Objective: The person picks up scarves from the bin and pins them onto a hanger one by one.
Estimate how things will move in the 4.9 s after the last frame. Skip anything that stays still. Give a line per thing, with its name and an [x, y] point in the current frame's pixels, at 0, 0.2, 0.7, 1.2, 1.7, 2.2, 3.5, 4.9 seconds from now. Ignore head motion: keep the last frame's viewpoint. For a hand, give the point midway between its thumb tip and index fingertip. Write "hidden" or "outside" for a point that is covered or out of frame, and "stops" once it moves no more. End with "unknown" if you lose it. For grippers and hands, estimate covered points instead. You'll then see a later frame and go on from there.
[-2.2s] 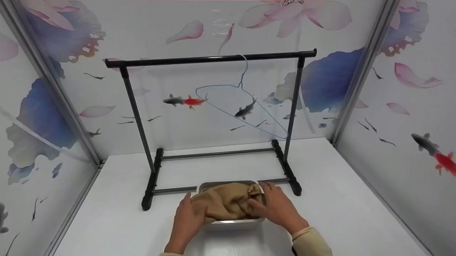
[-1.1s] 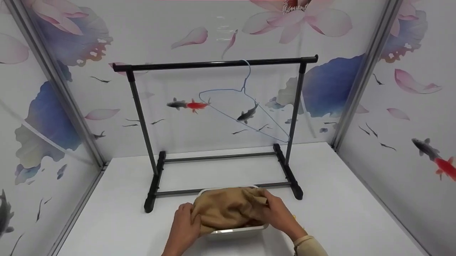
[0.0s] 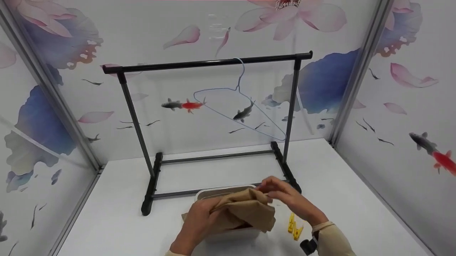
tan fringed scarf: [234, 212] [230, 217] [228, 217] [226, 217] [222, 212] [229, 203] [235, 212] [232, 211]
blue wire hanger: [238, 103] [238, 103] [238, 103] [236, 102] [232, 108] [215, 175] [225, 174] [219, 172]
left hand: [232, 205] [237, 205] [235, 209] [234, 209] [231, 196] [233, 181] [223, 187] [252, 189]
right hand: [265, 189] [274, 159] [278, 122] [266, 124] [269, 136] [271, 195] [287, 191] [287, 188]

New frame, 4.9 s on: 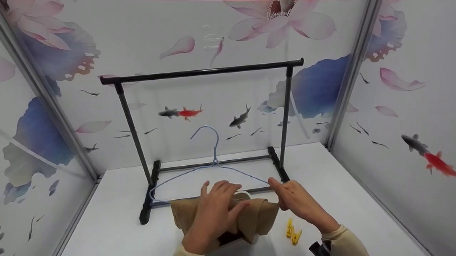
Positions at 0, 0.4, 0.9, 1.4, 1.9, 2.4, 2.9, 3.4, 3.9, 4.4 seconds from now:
tan fringed scarf: [229, 217] [226, 221] [232, 218] [234, 213] [231, 216] [226, 221] [216, 220] [218, 220] [226, 217] [223, 218]
blue wire hanger: [215, 178] [218, 177] [224, 174] [220, 176] [225, 173] [221, 176] [214, 175] [205, 176] [218, 168] [221, 169]
left hand: [248, 194] [210, 193] [224, 203] [217, 181] [211, 198] [190, 191] [248, 202] [261, 193] [211, 195] [229, 197]
right hand: [283, 192] [285, 190] [291, 190] [287, 194] [294, 189] [293, 191] [284, 189] [276, 191] [286, 185] [290, 184]

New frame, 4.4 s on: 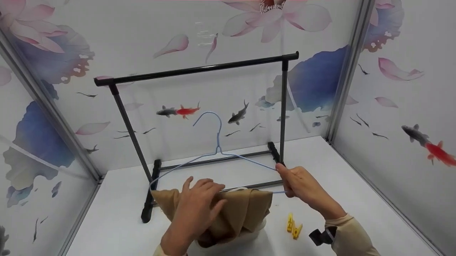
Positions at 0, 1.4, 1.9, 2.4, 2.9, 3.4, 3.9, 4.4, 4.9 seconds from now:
tan fringed scarf: [221, 215] [222, 216] [214, 217] [225, 213] [227, 213] [222, 212] [226, 210] [225, 211] [220, 192]
blue wire hanger: [218, 166] [216, 167] [202, 174] [216, 164] [223, 161] [215, 161] [222, 157] [220, 156] [206, 135]
left hand: [226, 194] [229, 195] [258, 190] [200, 194] [198, 194] [226, 192] [203, 183] [173, 168] [163, 160]
right hand: [287, 179] [284, 180] [274, 184] [287, 175] [293, 173] [285, 173] [293, 169] [293, 162] [290, 203]

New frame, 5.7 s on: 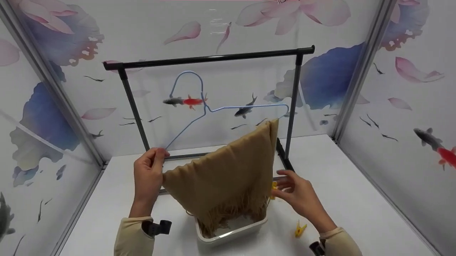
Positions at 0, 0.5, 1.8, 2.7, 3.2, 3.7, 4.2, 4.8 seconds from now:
tan fringed scarf: [225, 179] [232, 180] [227, 190] [230, 192] [230, 195] stops
blue wire hanger: [214, 124] [226, 126] [229, 133] [230, 137] [231, 140] [237, 141] [240, 144] [236, 143]
yellow clothespin: [274, 189] [193, 169] [174, 168] hidden hidden hidden [181, 163] [178, 167]
yellow clothespin: [300, 230] [300, 230] [300, 230] [298, 187] [297, 165] [289, 156] stops
left hand: [172, 153] [182, 153] [181, 152] [181, 151] [182, 152] [185, 151] [188, 149] [186, 153]
right hand: [274, 185] [200, 166] [242, 189] unknown

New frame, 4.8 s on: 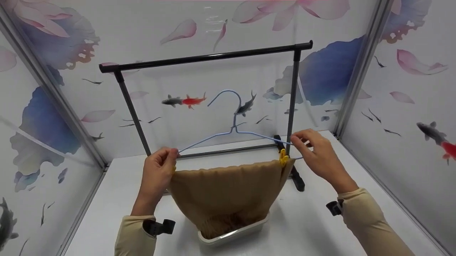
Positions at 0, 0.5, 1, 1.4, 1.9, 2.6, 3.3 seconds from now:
tan fringed scarf: [229, 198] [230, 198] [229, 187] [228, 170] [228, 152] [228, 149] [229, 152]
blue wire hanger: [234, 142] [231, 141] [230, 125] [230, 101] [229, 81] [224, 85] [226, 96]
yellow clothespin: [175, 169] [175, 159] [176, 150] [176, 125] [178, 105] [184, 106] [190, 114]
yellow clothespin: [284, 157] [283, 158] [280, 142] [279, 120] [275, 100] [265, 101] [265, 113]
left hand: [184, 154] [185, 153] [170, 148] [144, 135] [143, 123] [145, 125] [145, 129]
right hand: [292, 142] [292, 148] [294, 131] [293, 111] [289, 91] [279, 93] [276, 105]

